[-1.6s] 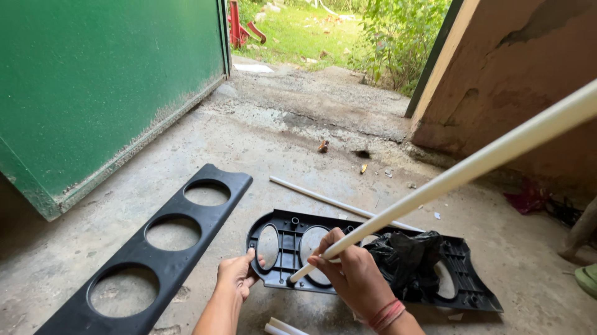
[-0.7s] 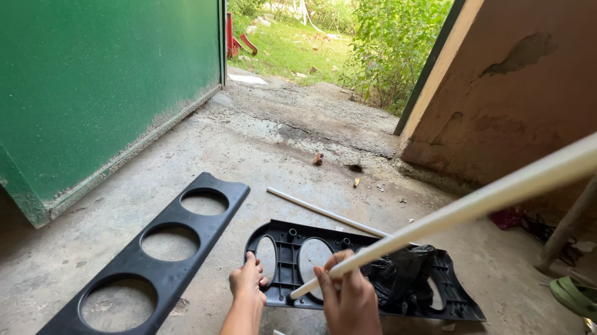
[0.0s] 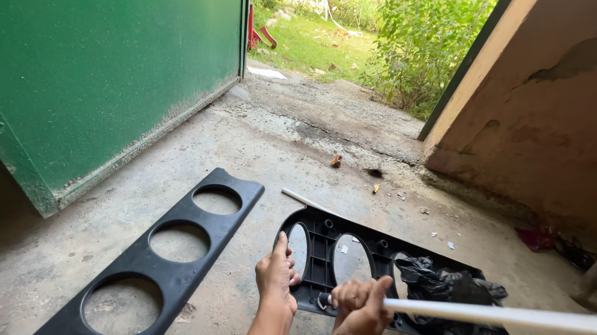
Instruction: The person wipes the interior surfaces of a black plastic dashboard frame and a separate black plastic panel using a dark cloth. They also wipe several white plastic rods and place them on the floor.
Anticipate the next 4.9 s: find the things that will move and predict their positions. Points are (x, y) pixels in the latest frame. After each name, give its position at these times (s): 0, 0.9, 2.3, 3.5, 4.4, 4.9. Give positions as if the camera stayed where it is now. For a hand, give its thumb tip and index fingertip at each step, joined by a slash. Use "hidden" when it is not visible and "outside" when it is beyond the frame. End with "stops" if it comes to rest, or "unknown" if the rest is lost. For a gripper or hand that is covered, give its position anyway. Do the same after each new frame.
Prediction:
white plastic rod: (438, 311) outside (424, 255) (410, 237) (420, 252) (400, 323)
left hand: (281, 234)/(289, 253) (278, 243)/(287, 258) (277, 254)/(289, 267) (278, 253)/(293, 268) (282, 246)/(295, 262) (278, 248)/(291, 262)
right hand: (392, 280)/(365, 307) (361, 311)/(340, 328) (338, 266)/(338, 298) (351, 261)/(338, 286) (414, 230)/(399, 273) (439, 297)/(407, 327)

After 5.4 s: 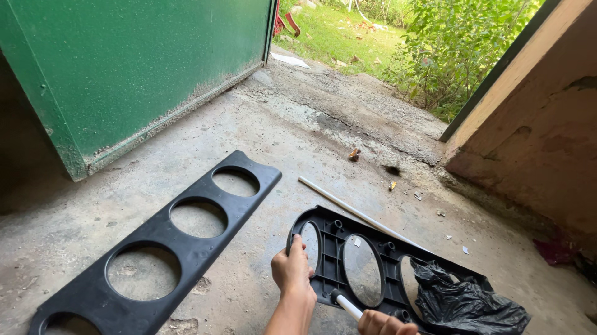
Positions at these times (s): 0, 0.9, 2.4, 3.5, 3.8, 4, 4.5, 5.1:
black ribbed plastic panel with oval holes: (390, 270) (381, 264) (382, 259) (378, 256) (378, 255) (378, 255) (376, 261) (376, 260)
white plastic rod: (356, 313) (444, 276) (429, 265) (428, 253) (426, 256) (425, 267) (423, 271) (409, 288)
left hand: (297, 236)/(308, 249) (293, 242)/(304, 253) (296, 237)/(308, 254) (295, 235)/(307, 250) (294, 234)/(308, 249) (293, 237)/(307, 252) (288, 246)/(302, 261) (285, 253)/(296, 269)
right hand: (410, 319)/outside (383, 251)/(397, 287) (390, 245)/(389, 276) (404, 232)/(398, 261) (388, 237)/(389, 269) (383, 246)/(383, 278) (384, 250)/(382, 282) (380, 258)/(378, 288)

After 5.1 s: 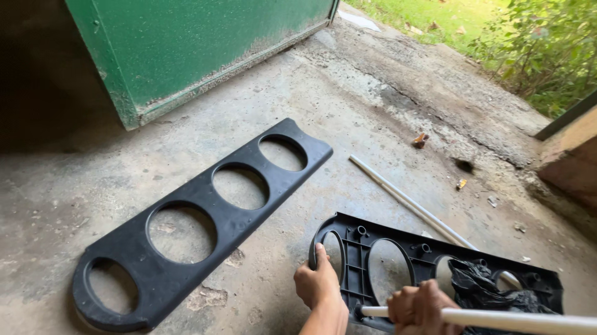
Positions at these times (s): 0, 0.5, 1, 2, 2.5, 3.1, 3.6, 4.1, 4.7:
black ribbed plastic panel with oval holes: (424, 274) (420, 267) (424, 267) (434, 275) (437, 301) stops
white plastic rod: (462, 317) (451, 278) (486, 280) outside outside outside outside stops
left hand: (319, 244)/(328, 263) (326, 246)/(334, 266) (346, 247)/(308, 238) (352, 305)/(352, 268) (348, 315)/(354, 275) (341, 316)/(353, 275) (337, 313)/(350, 271) (351, 302)/(356, 275) (364, 301)/(358, 274)
right hand: (436, 282)/(426, 316) (417, 263)/(416, 299) (410, 252)/(402, 286) (386, 283)/(388, 274) (374, 313)/(376, 284) (371, 323)/(367, 295) (367, 324)/(364, 297) outside/(441, 329) outside

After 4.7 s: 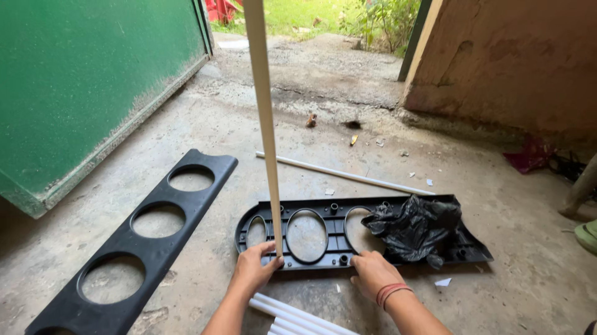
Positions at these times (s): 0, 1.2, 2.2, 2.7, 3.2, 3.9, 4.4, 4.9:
white plastic rod: (308, 315) (360, 312) (314, 234) (367, 219) (360, 211) (356, 227) (382, 239) (331, 218)
crumpled black plastic cloth: (415, 229) (421, 241) (429, 214) (424, 224) (459, 216) (411, 220) (368, 231) (492, 210)
left hand: (282, 260)/(274, 243) (278, 281)/(275, 274) (255, 243)/(252, 261) (259, 221)/(257, 239) (240, 204)/(232, 229) (243, 212)/(237, 239) (267, 228)/(256, 254) (189, 197)/(184, 226)
right hand: (355, 282)/(355, 268) (407, 265)/(421, 248) (458, 227)/(441, 191) (408, 235)/(383, 214) (416, 222)/(401, 211) (393, 242)/(386, 231) (343, 238)/(355, 246) (465, 201)/(465, 219)

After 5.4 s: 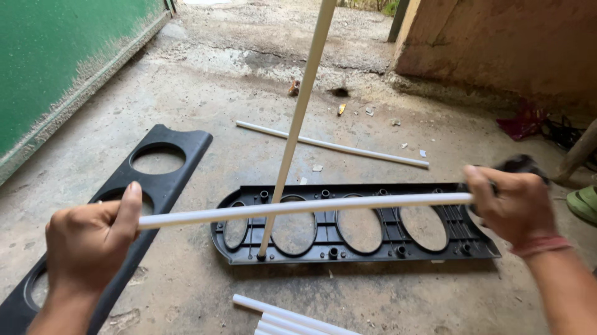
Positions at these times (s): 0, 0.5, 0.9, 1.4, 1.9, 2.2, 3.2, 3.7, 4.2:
white plastic rod: (322, 205) (369, 210) (322, 207) (402, 218) (407, 218) (416, 216) (401, 245) (400, 249) (405, 250)
crumpled black plastic cloth: (508, 181) (449, 186) (505, 185) (431, 189) (436, 190) (410, 194) (383, 256) (388, 265) (392, 271)
left hand: (138, 189)/(140, 225) (196, 203)/(191, 240) (163, 194)/(162, 215) (260, 226)/(262, 241) (268, 231)/(266, 246) (317, 261)/(308, 251) (312, 272)/(313, 290) (314, 274)/(315, 292) (320, 272)/(318, 291)
right hand: (463, 171)/(463, 193) (401, 189)/(407, 204) (460, 175)/(458, 180) (394, 193)/(395, 203) (393, 196)/(401, 214) (375, 204)/(377, 219) outside outside (395, 310)/(388, 231)

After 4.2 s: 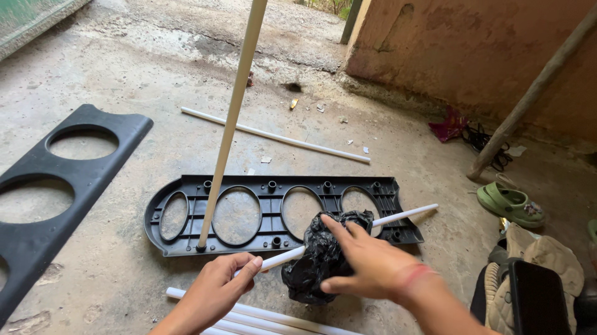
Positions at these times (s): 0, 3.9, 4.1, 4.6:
white plastic rod: (340, 237) (321, 230) (325, 229) (327, 206)
crumpled black plastic cloth: (326, 256) (279, 259) (284, 261) (340, 225)
left hand: (258, 260)/(256, 280) (247, 252)/(243, 264) (250, 248)/(243, 263) (236, 220)/(247, 248)

